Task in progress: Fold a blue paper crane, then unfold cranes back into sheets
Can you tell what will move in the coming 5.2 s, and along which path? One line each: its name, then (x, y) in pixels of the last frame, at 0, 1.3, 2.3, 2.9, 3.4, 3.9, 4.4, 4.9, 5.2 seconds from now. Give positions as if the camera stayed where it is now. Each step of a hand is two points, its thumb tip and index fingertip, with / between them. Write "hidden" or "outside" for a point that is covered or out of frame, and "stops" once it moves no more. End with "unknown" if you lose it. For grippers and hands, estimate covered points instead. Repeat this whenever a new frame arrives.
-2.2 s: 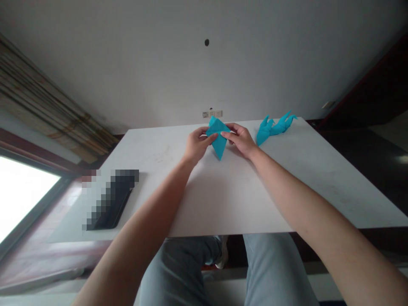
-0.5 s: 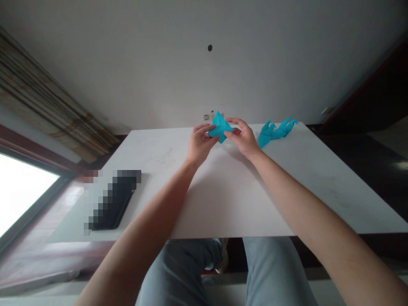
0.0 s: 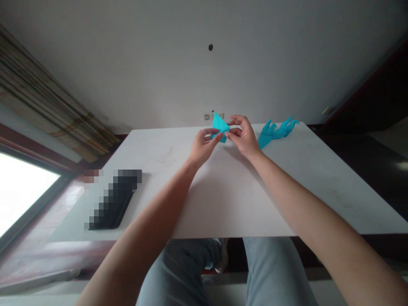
blue origami paper: (221, 127) (219, 128) (216, 130) (220, 133) (222, 134) (221, 132) (219, 140) (219, 145) (217, 148)
left hand: (224, 133)/(218, 133) (220, 132)/(214, 134) (219, 138)/(215, 134) (220, 136)/(215, 136) (222, 139)/(217, 130) (221, 138)/(218, 122) (218, 130)/(216, 122) (220, 132)/(218, 128) (221, 133)/(218, 131)
right hand: (223, 134)/(228, 119) (218, 137)/(227, 121) (219, 137)/(219, 132) (219, 138)/(224, 133) (221, 136)/(225, 129) (218, 138)/(220, 121) (221, 134)/(220, 123) (220, 137)/(222, 125) (219, 138)/(225, 129)

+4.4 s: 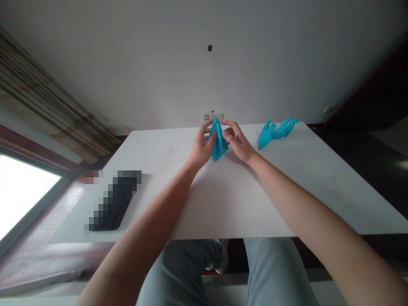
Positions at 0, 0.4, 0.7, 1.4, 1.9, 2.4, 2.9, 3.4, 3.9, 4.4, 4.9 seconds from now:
blue origami paper: (218, 140) (218, 146) (217, 149) (216, 142) (229, 133) (225, 133) (222, 133) (219, 133) (216, 131) stops
left hand: (218, 131)/(215, 122) (220, 133)/(218, 128) (220, 133)/(218, 131) (203, 123)/(213, 129) (212, 127)/(215, 133) unknown
right hand: (221, 134)/(219, 124) (219, 138)/(222, 125) (218, 139)/(224, 129) (223, 132)/(225, 133) (240, 117)/(238, 121) unknown

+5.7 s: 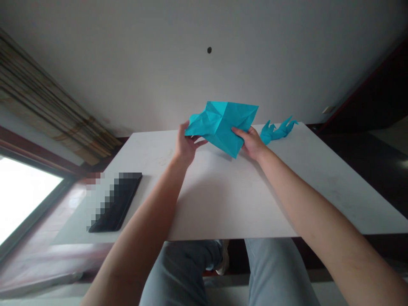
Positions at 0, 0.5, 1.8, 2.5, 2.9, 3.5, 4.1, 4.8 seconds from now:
blue origami paper: (222, 125) (214, 139) (218, 146) (220, 150) (217, 148) (220, 150) (219, 149) (173, 144)
left hand: (188, 117)/(196, 123) (196, 125)/(195, 130) (193, 120)/(193, 128) (224, 156)/(217, 143) (218, 153)/(213, 142) (223, 143)/(218, 134) (206, 154)/(191, 148) (149, 143)/(141, 144)
right hand: (231, 127)/(231, 122) (230, 135)/(228, 132) (239, 140)/(230, 144) (225, 156)/(220, 147) (218, 160)/(215, 145) (215, 167)/(222, 141) (216, 169)/(221, 140) (223, 144)/(222, 136)

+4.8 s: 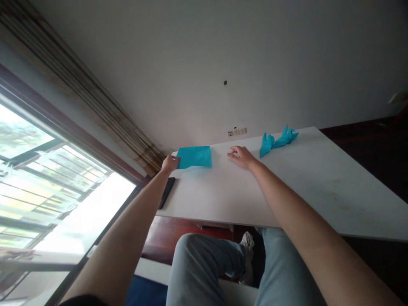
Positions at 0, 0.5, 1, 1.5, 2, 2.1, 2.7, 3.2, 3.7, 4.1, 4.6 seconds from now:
blue paper crane: (266, 145) (266, 145) (260, 147) (232, 152) (225, 149) (224, 149) (226, 150) (225, 150) (229, 150) stops
left hand: (179, 158)/(175, 159) (217, 155)/(213, 146) (226, 158)/(225, 151) (226, 155)/(226, 151) (221, 151)/(223, 151) (220, 150)/(223, 152) (220, 150)/(224, 150) (220, 150)/(224, 151) (222, 151)/(225, 150) stops
right hand: (228, 155)/(228, 149) (234, 148)/(231, 138) (258, 139)/(258, 137) (227, 149)/(233, 148) (225, 149)/(229, 145) (225, 149)/(229, 146) (228, 150)/(230, 147) (226, 145)/(230, 148) (224, 148)/(232, 151) (228, 145)/(234, 147) (232, 143)/(237, 144)

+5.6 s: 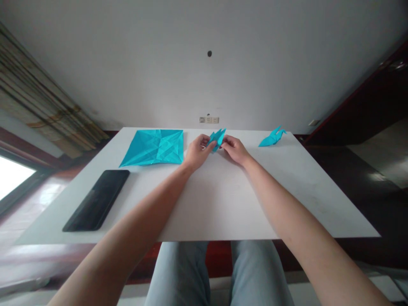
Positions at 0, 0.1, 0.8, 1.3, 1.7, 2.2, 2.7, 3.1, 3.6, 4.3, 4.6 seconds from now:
left hand: (214, 142)/(211, 143) (214, 141)/(209, 143) (213, 142)/(206, 141) (220, 147)/(216, 145) (218, 147)/(215, 144) (214, 145)/(210, 140) (215, 145)/(210, 137) (212, 136)/(213, 137) (216, 144)/(211, 131) (213, 141)/(206, 128) (212, 140)/(208, 138)
right hand: (218, 143)/(219, 145) (218, 141)/(218, 142) (218, 145)/(220, 140) (217, 145)/(221, 141) (217, 142)/(223, 143) (215, 147)/(221, 144) (217, 140)/(222, 134) (220, 136)/(221, 146) (213, 150)/(216, 140) (215, 146)/(217, 130) (215, 146)/(213, 139)

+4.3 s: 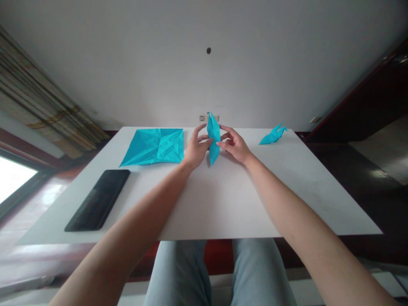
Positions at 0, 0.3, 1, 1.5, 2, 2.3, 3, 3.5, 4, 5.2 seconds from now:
blue paper crane: (214, 139) (212, 140) (215, 143) (217, 147) (218, 147) (219, 146) (215, 144) (218, 146) (219, 150) (225, 139)
left hand: (213, 139)/(206, 127) (213, 138)/(208, 137) (213, 141)/(213, 142) (215, 137)/(215, 140) (212, 136)/(215, 141) (212, 134)/(215, 141) (208, 132)/(208, 135) (214, 141)/(214, 138) (219, 141)/(214, 140) (221, 147)/(216, 147)
right hand: (215, 144)/(217, 128) (215, 144)/(214, 138) (220, 136)/(218, 131) (216, 144)/(218, 132) (215, 144)/(220, 142) (219, 144)/(220, 142) (216, 143)/(218, 144) (218, 142)/(222, 139) (217, 142)/(222, 143) (227, 130)/(233, 129)

